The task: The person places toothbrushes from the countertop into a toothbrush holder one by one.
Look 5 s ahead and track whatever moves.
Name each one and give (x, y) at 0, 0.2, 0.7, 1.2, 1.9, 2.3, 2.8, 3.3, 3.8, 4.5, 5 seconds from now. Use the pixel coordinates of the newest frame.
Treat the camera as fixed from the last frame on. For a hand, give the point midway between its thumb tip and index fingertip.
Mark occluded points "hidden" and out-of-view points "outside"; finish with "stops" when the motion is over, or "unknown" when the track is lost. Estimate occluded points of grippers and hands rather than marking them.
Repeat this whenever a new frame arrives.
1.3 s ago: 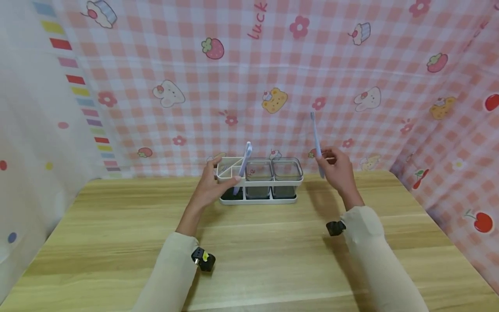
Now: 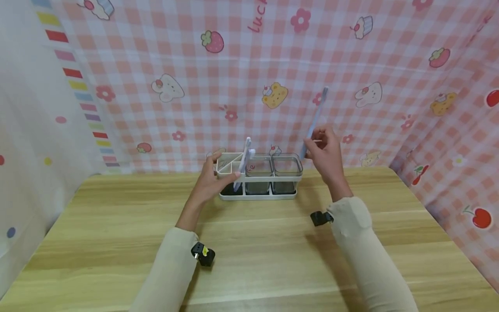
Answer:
light blue toothbrush: (313, 124) (309, 123) (291, 122) (268, 129) (254, 137) (249, 142) (246, 152) (246, 167) stops
right hand: (305, 138) (301, 137) (283, 136) (263, 141) (248, 148) (245, 153) (242, 156) (242, 156) (242, 156) (247, 155) (258, 155)

